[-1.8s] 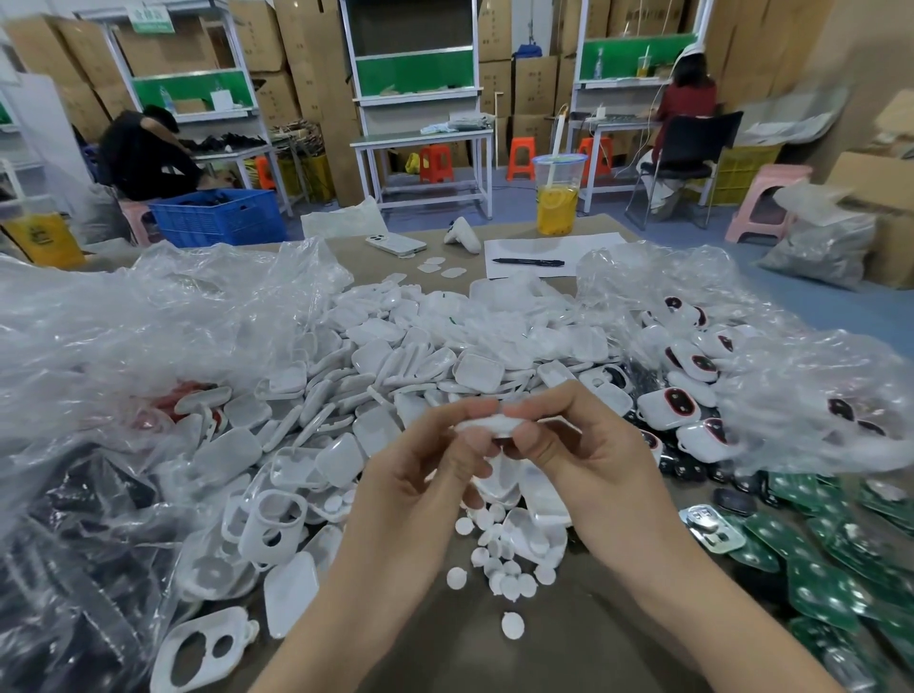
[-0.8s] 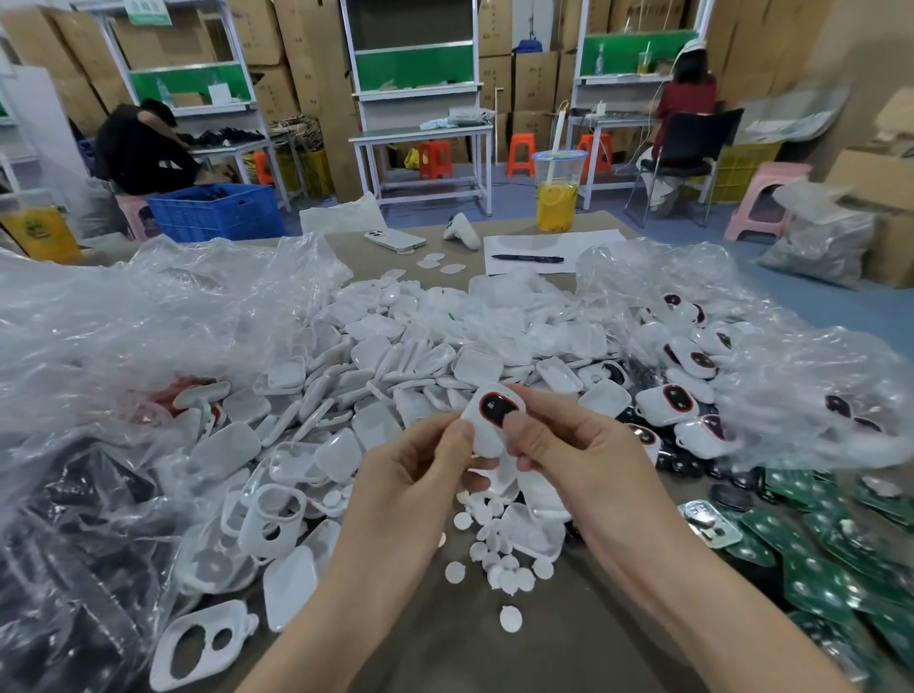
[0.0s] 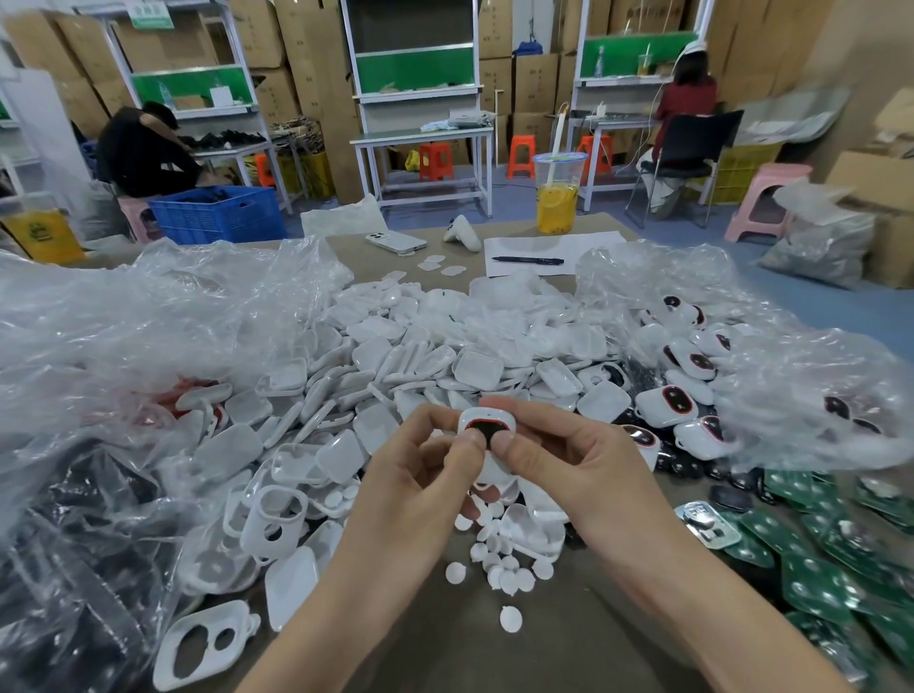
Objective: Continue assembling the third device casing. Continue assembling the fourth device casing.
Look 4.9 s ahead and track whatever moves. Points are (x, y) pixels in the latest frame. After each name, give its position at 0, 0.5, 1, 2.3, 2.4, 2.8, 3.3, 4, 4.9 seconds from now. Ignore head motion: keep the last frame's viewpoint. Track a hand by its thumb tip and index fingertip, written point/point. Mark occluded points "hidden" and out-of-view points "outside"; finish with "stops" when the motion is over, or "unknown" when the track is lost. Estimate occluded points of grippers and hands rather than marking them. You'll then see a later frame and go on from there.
assembled white casing with red-rimmed black face: (487, 432) (496, 436) (487, 434) (487, 426) (498, 411) (645, 337) (687, 333) stops
left hand: (479, 429)/(492, 440) (493, 447)/(510, 421) (491, 439)/(503, 423) (492, 440)/(505, 409) (501, 425)/(517, 382) (629, 333)/(650, 311) (645, 302)/(654, 289) (458, 454)/(449, 413) (466, 409)/(465, 395)
right hand: (494, 438)/(480, 400) (515, 423)/(494, 388) (503, 434)/(487, 384) (548, 383)/(521, 366) (582, 365)/(551, 354) (640, 375)/(616, 361) (656, 371)/(631, 353) (515, 442)/(514, 404) (528, 402)/(504, 392)

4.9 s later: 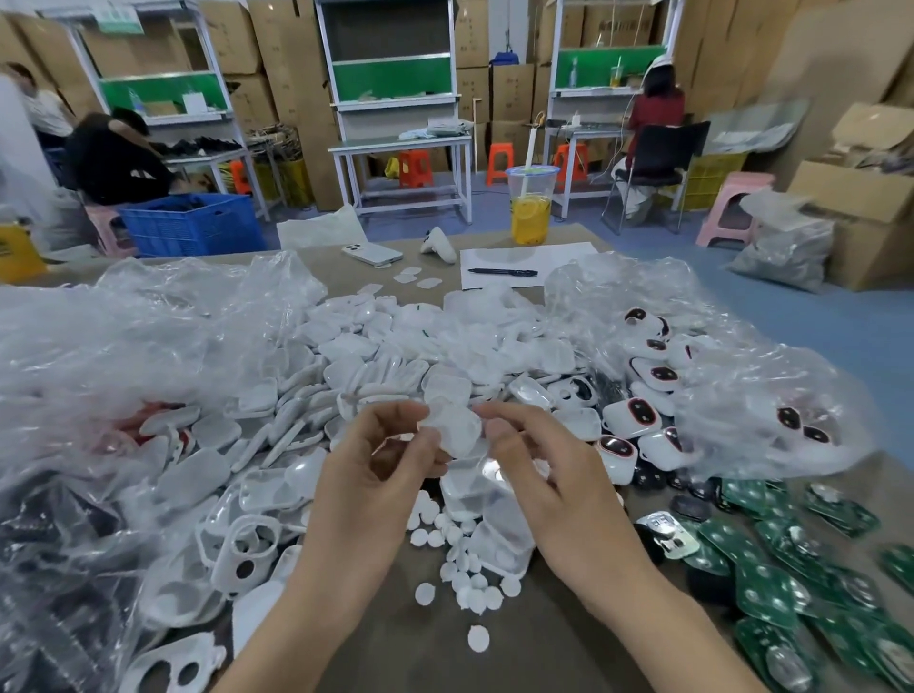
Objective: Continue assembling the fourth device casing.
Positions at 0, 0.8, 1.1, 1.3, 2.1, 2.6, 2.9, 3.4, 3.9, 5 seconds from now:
white front shell with two holes: hidden hidden hidden hidden hidden (560, 402) (577, 399) (588, 393) (589, 395) (495, 434)
white plastic back cover: (451, 429) (432, 454) hidden hidden hidden hidden hidden hidden hidden hidden
left hand: (433, 430)/(432, 416) (437, 458)/(434, 433) (484, 501)/(485, 480) (457, 476)/(457, 458) (471, 460)/(479, 451) (517, 589)/(503, 522) (482, 527)/(485, 516) (447, 512)/(415, 507) (522, 521)/(540, 506) (460, 438)/(465, 432)
right hand: (492, 423)/(470, 412) (527, 466)/(517, 431) (539, 456)/(509, 417) (555, 422)/(547, 381) (484, 459)/(475, 406) (554, 399)/(549, 399) (564, 403)/(566, 394) (575, 397)/(576, 389) (589, 399)/(576, 389) (501, 440)/(496, 399)

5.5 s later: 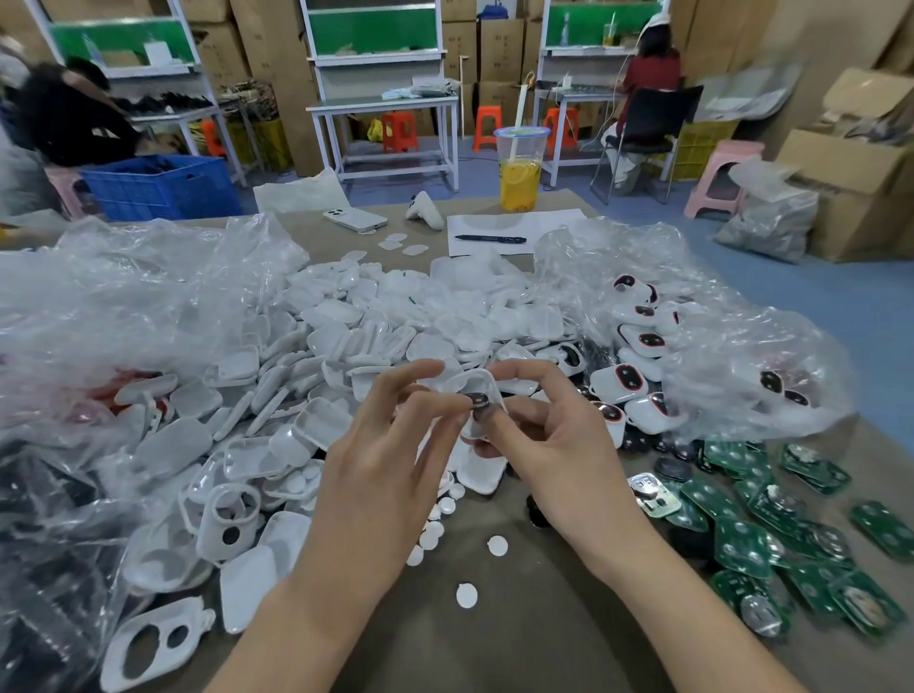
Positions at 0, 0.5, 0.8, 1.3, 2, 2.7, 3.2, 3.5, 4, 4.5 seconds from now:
white front shell with two holes: (478, 400) (479, 398) (496, 387) (535, 382) (515, 358) (518, 374) (500, 382) (487, 391) (525, 382) (505, 397)
red oval ring: hidden hidden hidden hidden hidden hidden (434, 363) (500, 563) (474, 461) (452, 373)
left hand: (459, 410)/(458, 403) (459, 416)/(462, 413) (447, 411)/(440, 398) (429, 414)/(449, 405) (372, 404)/(397, 400) (344, 379)/(365, 397) (403, 373)/(422, 378) (424, 403)/(443, 399) outside/(564, 642) (456, 391)/(453, 389)
right hand: (478, 403)/(481, 380) (481, 397)/(485, 377) (499, 390)/(507, 360) (530, 397)/(518, 338) (484, 349)/(484, 320) (512, 347)/(487, 328) (488, 366)/(473, 346) (470, 384)/(461, 360) (507, 372)/(500, 349) (487, 390)/(473, 376)

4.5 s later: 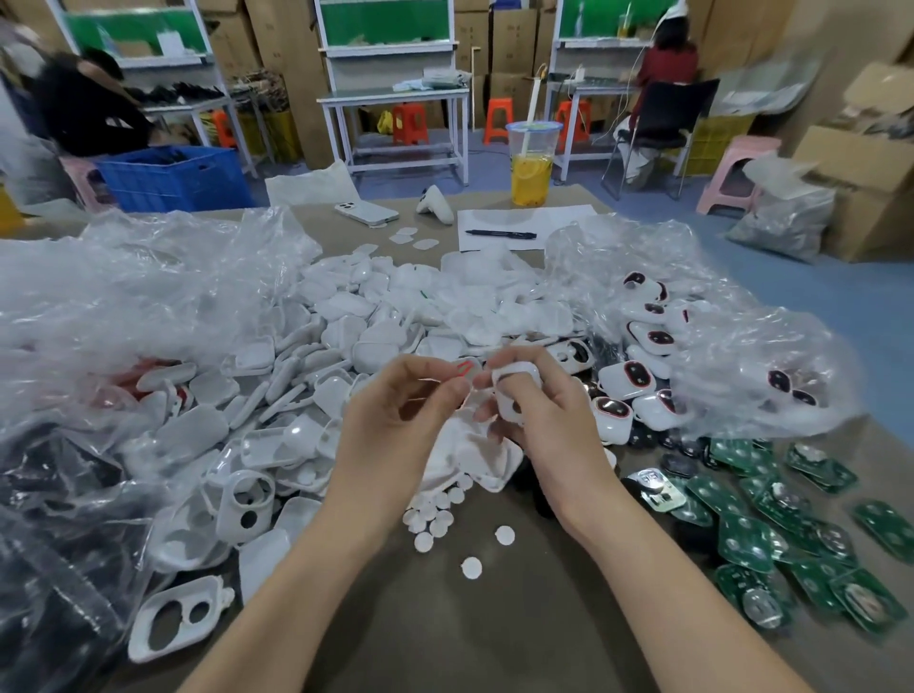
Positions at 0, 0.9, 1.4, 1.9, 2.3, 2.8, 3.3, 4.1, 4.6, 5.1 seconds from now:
white front shell with two holes: (514, 390) (500, 393) (493, 394) (457, 393) (446, 397) (445, 397) (444, 397) (446, 403) (444, 402) (441, 397)
red oval ring: (463, 366) (456, 383) (445, 383) (455, 382) (442, 386) stops
left hand: (467, 382)/(464, 380) (449, 391)/(452, 385) (436, 389)/(438, 393) (438, 386)/(440, 392) (428, 383)/(430, 387) (432, 383)/(434, 391) (436, 389)/(440, 393) (426, 389)/(443, 373) (430, 389)/(439, 373) (422, 385)/(434, 376)
right hand: (497, 383)/(483, 368) (457, 387)/(455, 380) (446, 382)/(449, 382) (465, 371)/(445, 351) (452, 384)/(434, 353) (452, 385)/(432, 358) (443, 395)/(433, 364) (453, 388)/(439, 352) (450, 393)/(430, 363) (439, 404)/(429, 365)

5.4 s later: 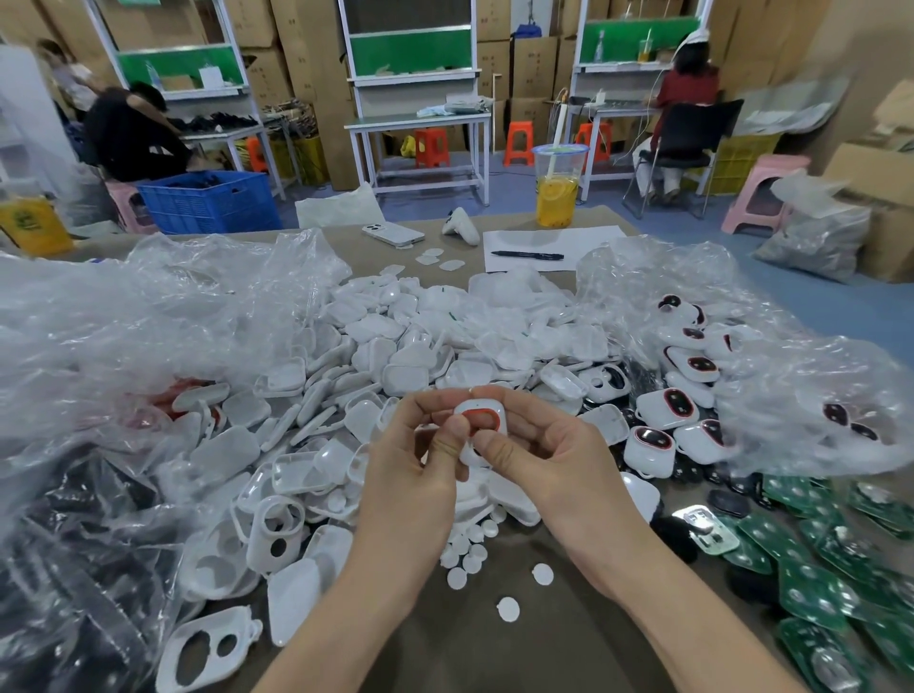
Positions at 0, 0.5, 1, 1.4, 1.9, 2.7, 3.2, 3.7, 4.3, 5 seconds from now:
white front shell with two holes: (480, 427) (484, 428) (536, 400) (543, 396) (548, 403) (485, 420) (458, 426) (493, 415) (580, 378) (632, 366)
red oval ring: (481, 420) (484, 418) (536, 389) (541, 386) (548, 394) (490, 407) (463, 414) (500, 399) (570, 379) (646, 357)
left hand: (458, 413)/(473, 403) (466, 413)/(477, 401) (523, 494)/(514, 493) (593, 587)/(565, 555) (591, 577)/(565, 557) (240, 388)/(258, 386) (173, 390)/(194, 379) (339, 456)/(356, 445) (468, 464)/(471, 451) (514, 514)/(516, 519)
right hand: (475, 436)/(468, 396) (487, 411)/(474, 386) (548, 375)/(535, 365) (554, 371)/(544, 359) (548, 377)/(543, 367) (493, 400)/(479, 377) (465, 402)/(449, 377) (499, 399)/(490, 362) (581, 360)/(595, 328) (638, 346)/(652, 333)

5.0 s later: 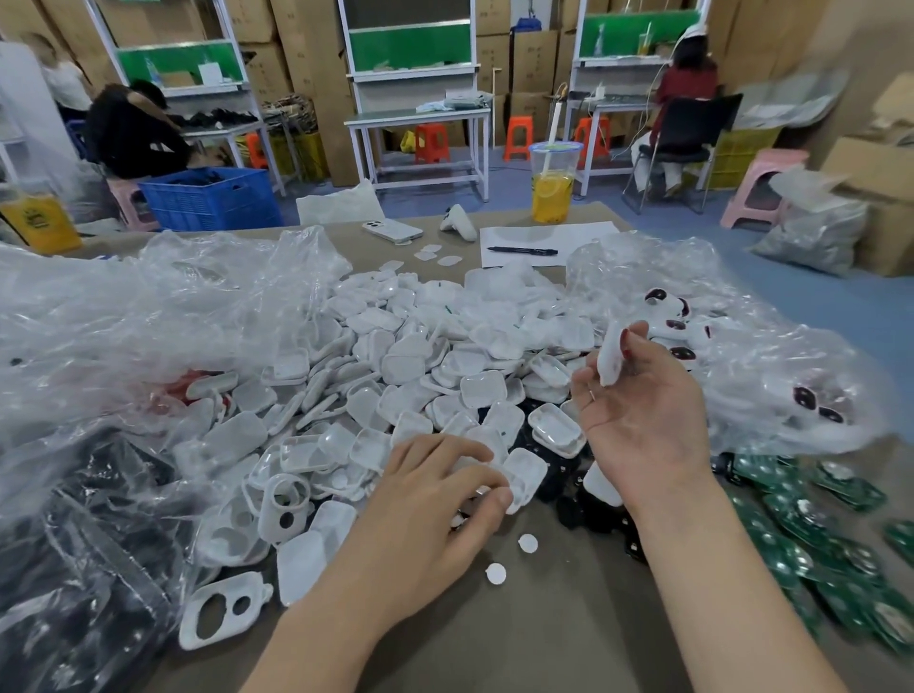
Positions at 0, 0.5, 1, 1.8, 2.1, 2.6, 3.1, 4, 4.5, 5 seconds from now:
white front shell with two holes: (611, 353) (609, 362) (519, 387) (499, 375) (468, 312) (430, 326) (462, 392) (537, 455) (677, 406) (557, 377)
red oval ring: (624, 344) (573, 358) (522, 371) (504, 361) (471, 299) (436, 312) (469, 354) (540, 442) (552, 400) (562, 364)
left hand: (503, 488)/(506, 494) (499, 483)/(504, 488) (500, 482)/(505, 488) (431, 405)/(448, 393) (291, 297)/(264, 270) (289, 383)/(274, 349) (299, 494)/(297, 462) (318, 600)/(318, 543) (678, 583)/(637, 536) (484, 433)/(498, 450)
right hand: (616, 334)/(630, 322) (605, 344)/(628, 333) (512, 359)/(514, 339) (491, 358)/(479, 327) (458, 299)/(449, 268) (423, 311)/(417, 279) (434, 360)/(442, 326) (564, 368)/(492, 390) (679, 376)/(665, 354) (537, 376)/(545, 337)

